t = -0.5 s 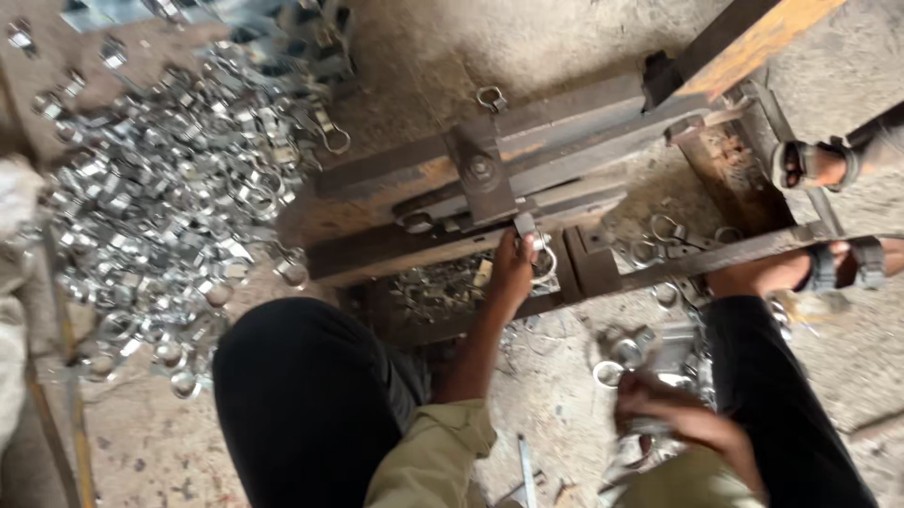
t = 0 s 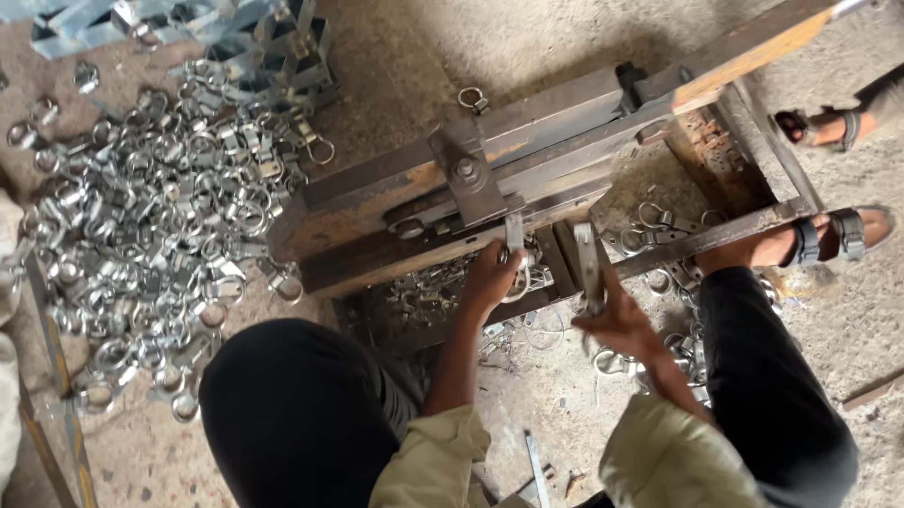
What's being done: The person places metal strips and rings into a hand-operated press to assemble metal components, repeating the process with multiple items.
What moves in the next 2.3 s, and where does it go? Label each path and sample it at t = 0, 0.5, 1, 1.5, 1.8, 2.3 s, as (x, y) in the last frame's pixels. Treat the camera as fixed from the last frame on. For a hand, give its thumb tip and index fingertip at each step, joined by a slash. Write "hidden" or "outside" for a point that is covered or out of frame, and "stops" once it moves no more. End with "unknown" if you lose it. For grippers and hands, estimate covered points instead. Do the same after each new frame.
metal ring clamp with flat tab: (517, 260) (321, 228) (122, 217) hidden hidden hidden
metal ring clamp with flat tab: (589, 268) (561, 223) (555, 225) (533, 240) (529, 252) (523, 246)
left hand: (523, 251)/(519, 250) (284, 242)/(285, 224) (162, 197)/(158, 191) (518, 280)/(522, 274) (523, 268)/(521, 260) (533, 263)/(534, 256)
right hand: (571, 321)/(584, 275) (550, 262)/(563, 229) (534, 264)/(554, 229) (517, 277)/(542, 230) (518, 271)/(527, 233) (523, 275)/(530, 229)

